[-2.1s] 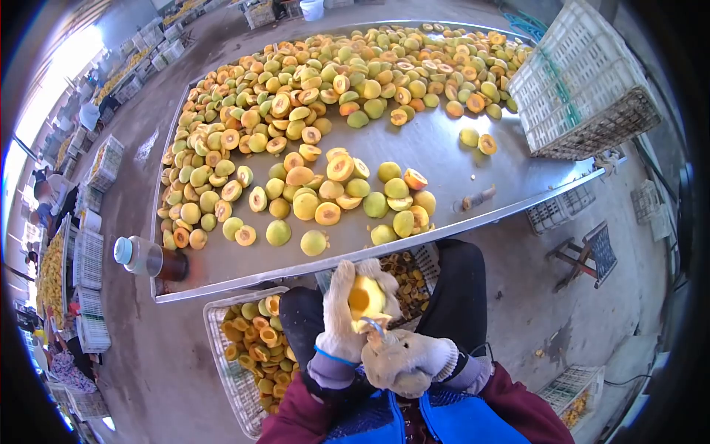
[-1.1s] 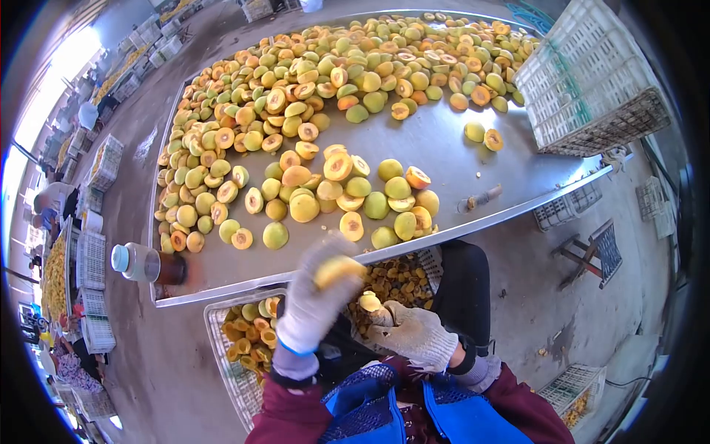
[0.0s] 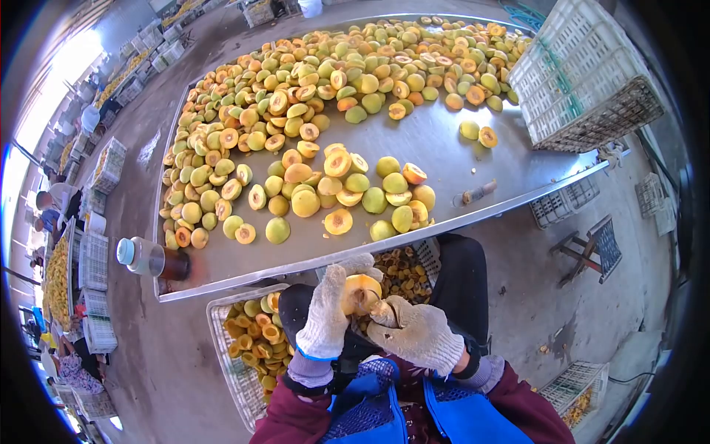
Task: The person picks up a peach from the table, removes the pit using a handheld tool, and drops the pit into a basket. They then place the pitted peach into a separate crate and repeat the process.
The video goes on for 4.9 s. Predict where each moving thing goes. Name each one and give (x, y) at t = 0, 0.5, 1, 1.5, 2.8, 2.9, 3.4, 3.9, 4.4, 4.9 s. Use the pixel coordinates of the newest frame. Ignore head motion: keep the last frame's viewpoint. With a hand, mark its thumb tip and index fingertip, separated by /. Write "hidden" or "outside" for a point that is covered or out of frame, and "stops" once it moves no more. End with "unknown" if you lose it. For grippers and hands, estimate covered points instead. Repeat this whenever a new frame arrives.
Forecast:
pitting tool with metal loop: (380, 310) (379, 320) (385, 327) (379, 330) (390, 300) (394, 300) (388, 303) (401, 328) (398, 313) (386, 305)
yellow-green peach half: (361, 293) (370, 304) (381, 317) (384, 313) hidden hidden hidden hidden hidden hidden
orange peach half: (338, 221) (338, 221) (338, 221) (338, 221) (378, 264) (349, 254) (379, 287) (402, 309) (287, 301) hidden
left hand: (333, 269)/(367, 265) (355, 285)/(384, 276) (375, 290)/(381, 273) (358, 298)/(392, 292) (380, 271)/(375, 242) (355, 254)/(343, 235) (351, 280)/(370, 256) (391, 284)/(406, 284) (263, 277)/(281, 274) (291, 230)/(276, 213)
right hand: (369, 328)/(386, 312) (369, 338)/(377, 328) (372, 355)/(382, 359) (385, 365)/(376, 367) (382, 314)/(399, 304) (385, 315)/(401, 303) (378, 320)/(390, 310) (395, 357)/(396, 363) (398, 342)/(407, 344) (379, 324)/(389, 319)

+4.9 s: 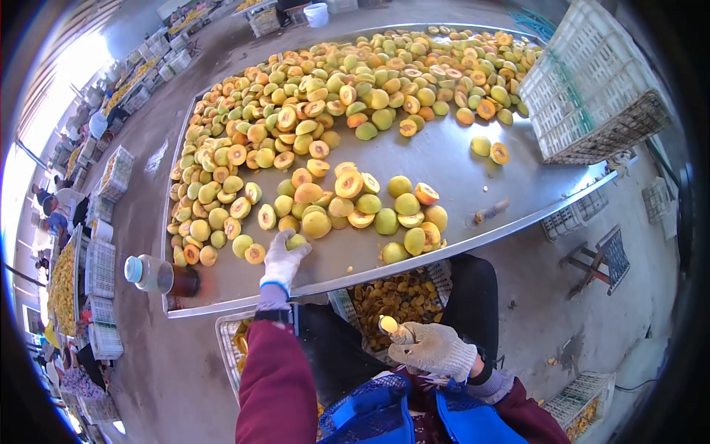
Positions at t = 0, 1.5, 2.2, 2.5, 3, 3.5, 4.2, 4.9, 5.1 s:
pitting tool with metal loop: (398, 332) (406, 342) (397, 356) (393, 362) (385, 374) (393, 348) (416, 332) (393, 346) (383, 340)
pale green peach half: (295, 243) (385, 318) (399, 358) (404, 363) (377, 341) hidden hidden hidden hidden
large yellow peach half: (415, 241) (415, 241) (415, 241) (415, 241) (415, 241) (415, 241) (369, 248) (299, 256) (318, 288)
left hand: (302, 251)/(287, 233) (397, 306)/(398, 292) (422, 359)/(423, 325) (426, 361)/(422, 330) (353, 312)/(394, 305) (387, 270)/(378, 249) (380, 258)/(376, 245) (272, 259)/(293, 233) (306, 288)/(320, 267)
right hand: (392, 351)/(401, 345) (385, 366)/(397, 370) (417, 396)/(386, 376) (416, 403)/(390, 387) (405, 412)/(402, 413) (395, 379)/(398, 378) (415, 354)/(419, 362) (389, 368)/(399, 365) (374, 365)/(383, 355)

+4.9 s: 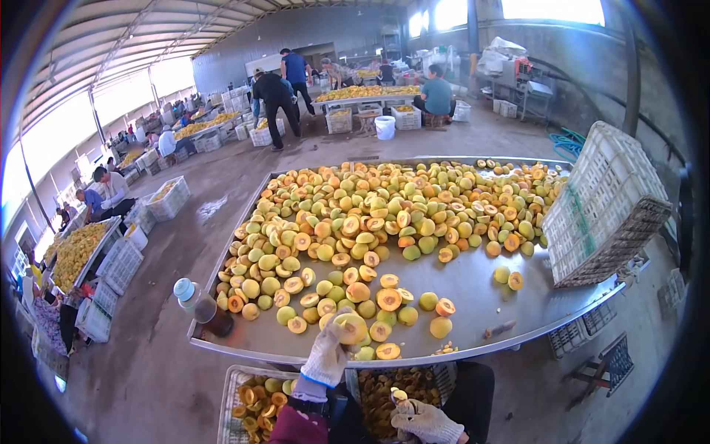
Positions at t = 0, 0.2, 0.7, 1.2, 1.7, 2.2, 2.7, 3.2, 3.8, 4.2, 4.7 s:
pitting tool with metal loop: (403, 404) (395, 402) (394, 407) (396, 403) (408, 405) (419, 408) (416, 411) (412, 414) (416, 409) (418, 407) (411, 403)
large yellow peach half: (349, 329) (363, 349) (374, 379) (392, 387) (410, 386) (409, 392) (407, 397) (417, 400) (422, 393) (355, 380) hidden
left hand: (332, 324)/(346, 313) (356, 346)/(365, 337) (376, 378)/(373, 361) (371, 383)/(385, 366) (403, 381)/(414, 371) (423, 389)/(428, 369) (426, 396)/(431, 378) (412, 382)/(432, 382) (417, 376)/(435, 375) (338, 359)/(355, 357) (372, 344)/(366, 323)
right hand: (396, 419)/(403, 420) (383, 418)/(391, 414) (383, 421)/(392, 411) (384, 418)/(397, 409) (393, 425)/(398, 429) (402, 419)/(403, 427) (410, 439)/(407, 443) (409, 438)/outside (419, 431)/(406, 439) (409, 432)/(409, 437) (399, 417)/(403, 417)

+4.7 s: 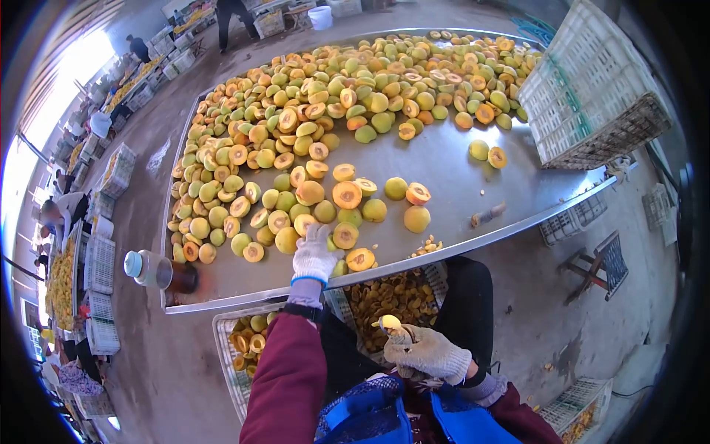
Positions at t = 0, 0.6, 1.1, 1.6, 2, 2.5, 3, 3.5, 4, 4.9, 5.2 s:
pitting tool with metal loop: (397, 332) (390, 328) (390, 334) (422, 308) (388, 338) (386, 339) (408, 324) (382, 344) (398, 351) hidden hidden
green peach half: (330, 241) (361, 283) (379, 323) (381, 325) (364, 325) (367, 333) (377, 340) (361, 339) (391, 340) hidden hidden
left hand: (340, 254)/(327, 230) (384, 288)/(370, 266) (349, 313)/(379, 292) (388, 335)/(380, 296) (343, 317)/(358, 292) (345, 332)/(356, 303) (381, 336)/(375, 314) (325, 328)/(348, 300) (377, 342)/(378, 312) (434, 343)/(439, 320) (437, 332)/(440, 313)
right hand: (386, 354)/(392, 350) (385, 346)/(398, 330) (375, 354)/(390, 337) (400, 329)/(403, 316) (375, 356)/(384, 339) (371, 360)/(382, 342) (384, 343)/(398, 319) (366, 365)/(380, 342) (379, 377)/(384, 378) (410, 388)/(402, 394) (410, 379)/(403, 388)

